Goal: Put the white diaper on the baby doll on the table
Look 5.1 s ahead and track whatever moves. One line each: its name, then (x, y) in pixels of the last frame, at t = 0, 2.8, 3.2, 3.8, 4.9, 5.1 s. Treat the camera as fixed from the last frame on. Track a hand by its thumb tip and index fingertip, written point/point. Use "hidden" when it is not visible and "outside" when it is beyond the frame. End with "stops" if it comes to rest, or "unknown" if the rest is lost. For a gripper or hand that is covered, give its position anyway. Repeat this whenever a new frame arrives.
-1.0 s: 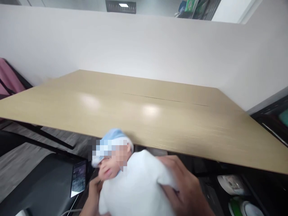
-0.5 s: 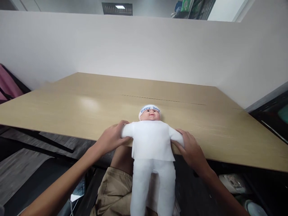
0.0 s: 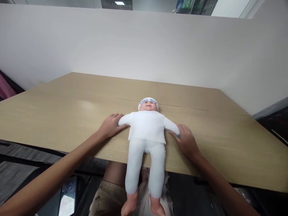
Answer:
baby doll in white clothes: (147, 135) (149, 99) (149, 99) (149, 99) (149, 98) (149, 96)
white diaper: (146, 195) (155, 209) (148, 193) (145, 172) (141, 158) (141, 154)
left hand: (129, 125)/(124, 120) outside/(158, 211) (136, 207)/(140, 184) (137, 182)/(142, 175) (148, 129)/(157, 132) (153, 126)/(161, 128)

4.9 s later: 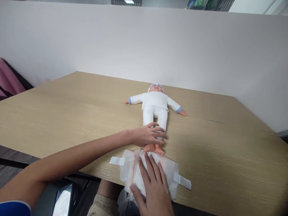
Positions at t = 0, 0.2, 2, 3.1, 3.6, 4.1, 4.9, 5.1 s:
white diaper: (142, 180) (142, 175) (148, 129) (150, 130) (154, 108) (154, 119) (154, 125) (154, 124)
left hand: (151, 142)/(162, 148) (158, 141)/(167, 145) (142, 131)/(150, 123) (140, 134)/(141, 130) (149, 94)/(147, 97) (148, 104)/(145, 109) (168, 120)/(168, 110) (167, 121)/(167, 109)

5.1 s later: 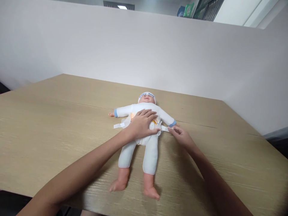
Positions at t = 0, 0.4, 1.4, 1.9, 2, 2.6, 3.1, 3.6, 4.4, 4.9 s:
white diaper: (146, 133) (146, 133) (143, 129) (141, 130) (141, 130) (142, 131) (139, 130) (144, 129) stops
left hand: (160, 129)/(160, 117) (159, 129)/(160, 117) (125, 121)/(126, 118) (121, 119)/(117, 124) (121, 115)/(117, 122) (135, 111)/(134, 112) (132, 120)/(131, 118) (140, 142)/(132, 140) (137, 138)/(131, 132) (138, 139)/(136, 136)
right hand: (167, 127)/(172, 134) (155, 118)/(160, 125) (154, 126)/(151, 117) (132, 121)/(135, 118) (133, 122)/(135, 117) (139, 114)/(136, 108) (145, 120)/(139, 116) (144, 143)/(148, 147) (145, 140)/(152, 137) (145, 142)/(148, 142)

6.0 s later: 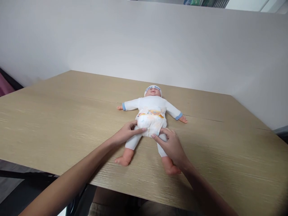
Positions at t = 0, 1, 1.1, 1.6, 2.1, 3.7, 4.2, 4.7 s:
baby doll in white clothes: (152, 113) (151, 113) (151, 113) (191, 172) outside outside outside outside
white diaper: (151, 124) (151, 123) (151, 123) (204, 191) outside outside outside outside
left hand: (147, 129)/(148, 125) (135, 109)/(133, 101) (137, 108)/(134, 101) (140, 154)/(130, 141) outside outside outside outside
right hand: (154, 133)/(155, 134) (172, 115)/(177, 107) (168, 112)/(172, 107) (192, 131)/(183, 122) outside outside unknown

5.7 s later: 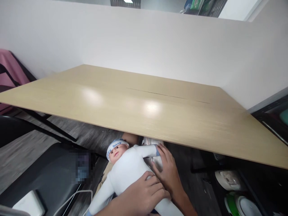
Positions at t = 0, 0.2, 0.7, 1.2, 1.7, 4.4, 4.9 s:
baby doll in white clothes: (134, 180) (135, 183) (137, 200) (166, 159) (157, 127) (157, 89) (157, 89)
white diaper: (152, 147) (152, 147) (152, 147) (152, 147) (152, 147) hidden (152, 139)
left hand: outside/(170, 196) outside/(163, 196) (114, 200)/(112, 182) (139, 137)/(136, 129) (138, 111)/(131, 109) unknown
right hand: (154, 159)/(157, 145) (146, 155)/(143, 149) (149, 164)/(144, 156) (189, 136)/(188, 131) (178, 120)/(180, 120) unknown

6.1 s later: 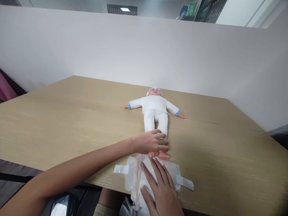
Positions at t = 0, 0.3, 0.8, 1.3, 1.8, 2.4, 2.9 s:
baby doll in white clothes: (155, 110) (155, 108) (159, 103) (157, 105) (154, 111) stops
white diaper: (145, 183) (146, 167) (149, 151) (151, 136) (151, 135) (151, 135) (153, 129)
left hand: (158, 149)/(165, 149) (168, 136)/(174, 134) (170, 113)/(173, 105) (170, 117)/(172, 106) (137, 140)/(144, 134) (130, 136)/(142, 138) (142, 127)/(143, 128)
right hand: (145, 185)/(143, 163) (147, 165)/(145, 147) unknown

